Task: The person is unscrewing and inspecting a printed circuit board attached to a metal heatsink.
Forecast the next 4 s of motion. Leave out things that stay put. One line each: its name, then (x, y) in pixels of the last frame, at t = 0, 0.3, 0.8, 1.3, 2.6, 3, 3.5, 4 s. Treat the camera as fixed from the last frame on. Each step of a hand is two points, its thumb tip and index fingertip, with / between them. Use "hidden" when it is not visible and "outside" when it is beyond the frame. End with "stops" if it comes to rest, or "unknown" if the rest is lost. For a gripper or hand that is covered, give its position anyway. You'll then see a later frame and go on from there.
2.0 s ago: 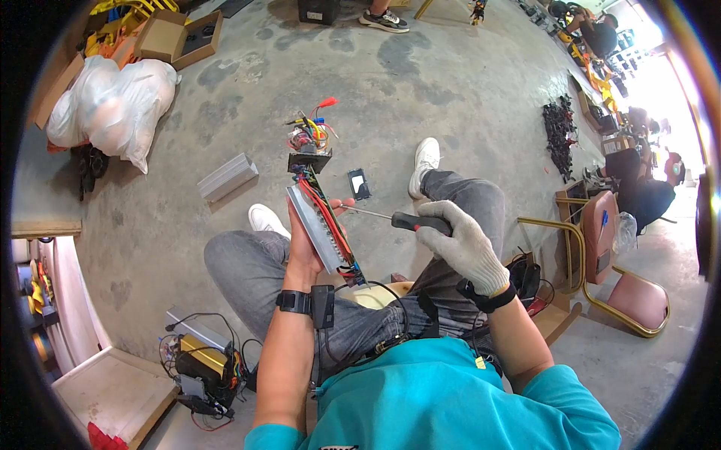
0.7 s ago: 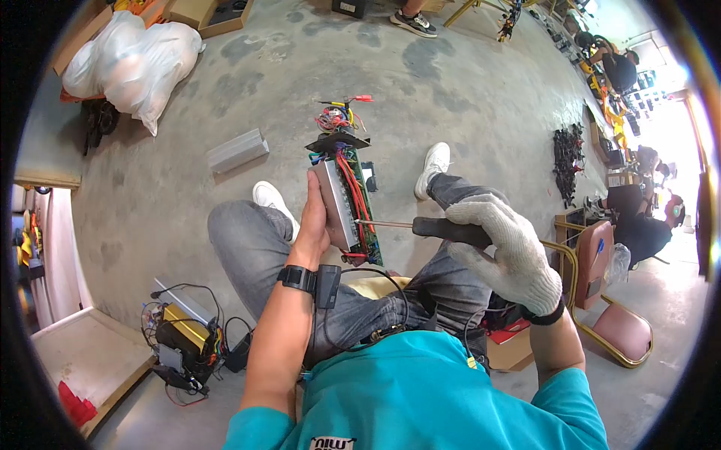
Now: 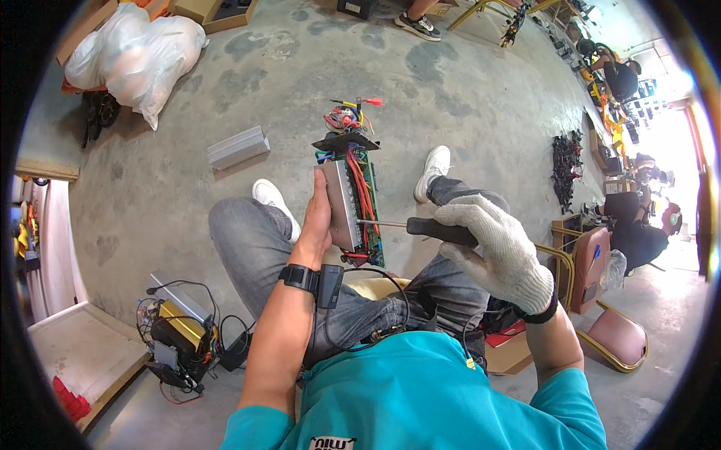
screwdriver with black and red handle: (424, 226) (420, 228) (410, 228) (413, 229) (417, 223) (417, 222) (413, 222) (409, 219)
right hand: (449, 248)/(443, 218) (447, 250)/(438, 221) (441, 251)/(424, 228) (435, 248)/(433, 205) (444, 242)/(445, 198) (439, 245)/(441, 194) (433, 244)/(435, 189) (429, 245)/(429, 190)

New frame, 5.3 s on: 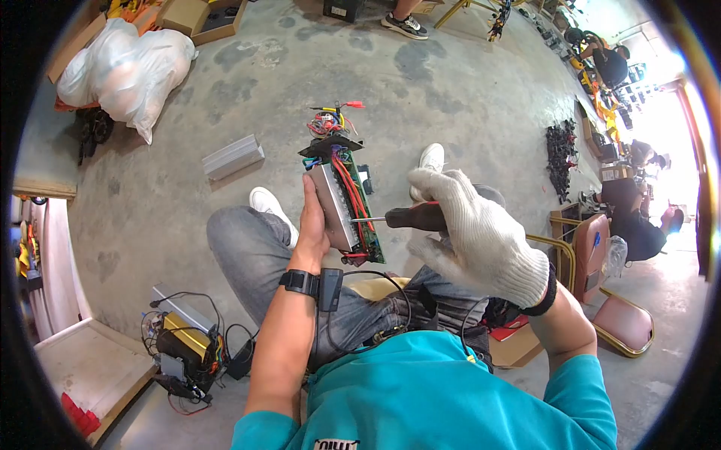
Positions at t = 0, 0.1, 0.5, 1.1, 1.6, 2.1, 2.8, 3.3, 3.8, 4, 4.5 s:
green circuit board with heatsink and wires: (344, 202) (344, 203) (343, 203) (344, 203) (343, 202) (342, 205) (305, 205) (280, 144) (272, 141) (271, 139) (272, 135)
screwdriver with black and red handle: (401, 217) (399, 220) (398, 220) (400, 215) (397, 220) (399, 220) (399, 173) (369, 184) (355, 185) (356, 186) (358, 180)
right hand: (422, 234)/(421, 179) (421, 239)/(416, 185) (418, 240)/(416, 186) (421, 233)/(421, 190) (422, 238)/(413, 212) (421, 235)/(422, 206) (405, 178)/(407, 177) (369, 186)/(374, 187) (355, 187)/(362, 186) (356, 187)/(362, 186) (359, 181)/(365, 181)

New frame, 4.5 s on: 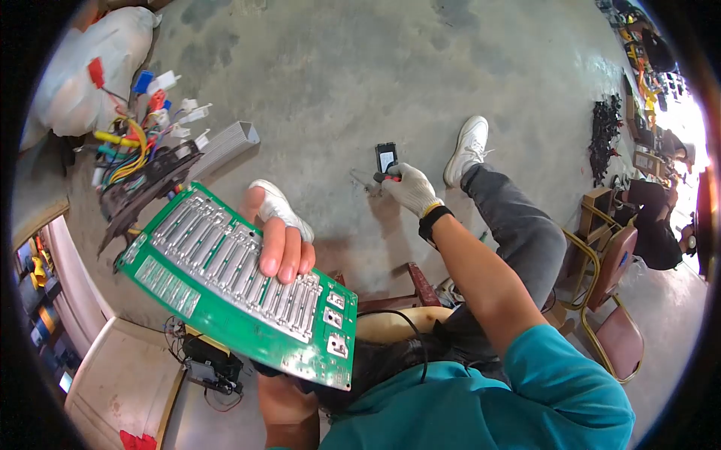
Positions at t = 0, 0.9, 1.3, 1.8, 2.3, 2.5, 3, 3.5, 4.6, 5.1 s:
green circuit board with heatsink and wires: (239, 281) (342, 319) (347, 335) (349, 328) (347, 329) (347, 331) (348, 336) (346, 334) (346, 340) (342, 317)
screwdriver with black and red handle: (380, 177) (482, 342) (472, 366) (477, 356) (477, 354) (477, 356) (479, 359) (474, 358) (469, 357) (503, 382)
left hand: (212, 248)/(251, 183) (291, 316)/(362, 285) (293, 336)/(372, 302) (310, 320)/(378, 297) (310, 320)/(375, 296) (313, 322)/(378, 300) (317, 325)/(378, 310) (310, 324)/(373, 311) (310, 327)/(372, 321) (285, 306)/(359, 301)
right hand: (381, 181)/(389, 175) (501, 362)/(499, 326) (488, 381)/(491, 352) (493, 372)/(493, 347) (497, 368)/(495, 344) (497, 370)/(494, 345) (498, 375)/(497, 348) (494, 374)/(492, 344) (489, 371)/(492, 344) (515, 395)/(524, 370)

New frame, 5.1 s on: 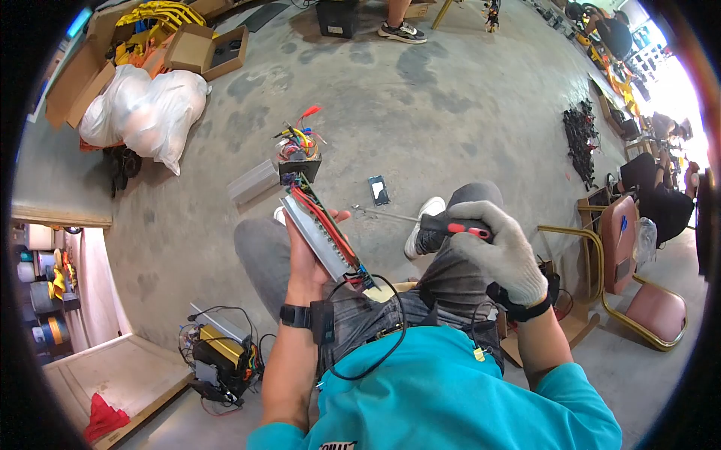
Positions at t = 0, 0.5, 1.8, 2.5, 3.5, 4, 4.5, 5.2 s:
screwdriver with black and red handle: (431, 223) (394, 247) (365, 239) (343, 239) (342, 240) (357, 234) (344, 235) (348, 232)
left hand: (283, 211)/(331, 212) (279, 196)/(313, 188) (279, 198)/(318, 190) (281, 198)/(318, 191) (280, 199)/(316, 190) stops
right hand: (455, 241)/(453, 217) (422, 267)/(422, 234) (393, 253)/(380, 228) (367, 260)/(346, 219) (372, 262)/(342, 236) (397, 256)/(380, 223) (376, 247)/(355, 215) (387, 248)/(370, 213)

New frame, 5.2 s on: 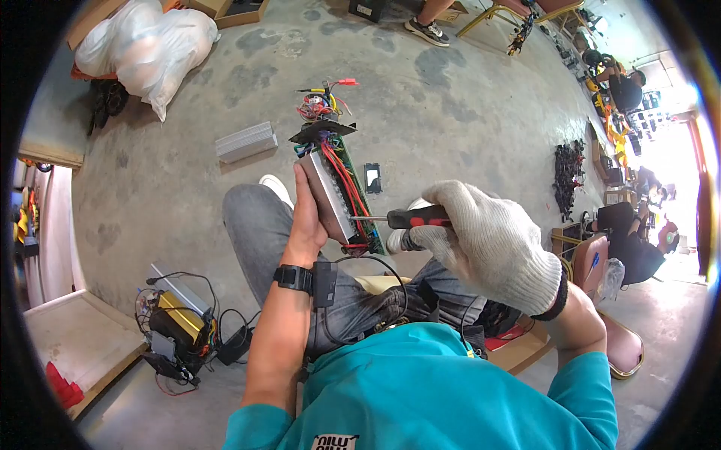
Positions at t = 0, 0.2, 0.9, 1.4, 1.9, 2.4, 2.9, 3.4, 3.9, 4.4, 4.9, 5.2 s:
green circuit board with heatsink and wires: (337, 192) (336, 192) (338, 191) (334, 191) (334, 191) (335, 192) (335, 192) (333, 192) (333, 192) (334, 192) (333, 193) (323, 198)
screwdriver with black and red handle: (401, 218) (398, 221) (398, 219) (396, 222) (397, 221) (393, 222) (397, 223) (392, 224) (389, 220) (392, 223) (389, 226) (466, 192)
right hand: (441, 242)/(430, 204) (423, 252)/(413, 216) (430, 238)/(420, 202) (427, 251)/(416, 210) (420, 255)/(406, 208) (430, 247)/(419, 192) (435, 250)/(423, 196) (422, 253)/(408, 200) (417, 256)/(402, 195) (419, 248)/(415, 196) (421, 257)/(409, 213) (500, 209)/(508, 172)

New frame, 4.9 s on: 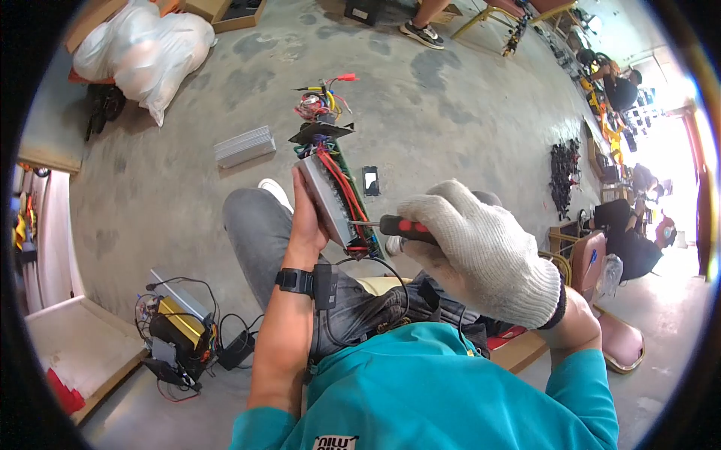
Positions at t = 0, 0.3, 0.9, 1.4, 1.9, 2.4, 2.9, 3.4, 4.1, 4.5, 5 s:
green circuit board with heatsink and wires: (335, 196) (325, 201) (324, 209) (324, 209) (325, 210) (328, 209) (327, 206) (334, 196) stops
screwdriver with black and red handle: (394, 225) (468, 191) (424, 194) (416, 192) (415, 193) (409, 196) (430, 184) (444, 224) (416, 229) (414, 230) (400, 228)
left hand: (288, 168)/(330, 165) (286, 175)/(340, 171) (302, 177)/(345, 174) (299, 176)/(345, 174) (298, 175)/(345, 175) (298, 175)/(346, 176) (294, 174)/(342, 175) (290, 171)/(328, 169) (289, 170)/(333, 168) stops
right hand: (425, 255)/(413, 212) (501, 206)/(508, 171) (438, 214)/(447, 190) (430, 210)/(436, 186) (430, 215)/(433, 192) (420, 216)/(427, 190) (446, 204)/(451, 181) (475, 244)/(478, 208) (441, 253)/(441, 217) (439, 252)/(438, 219) (425, 251)/(416, 222)

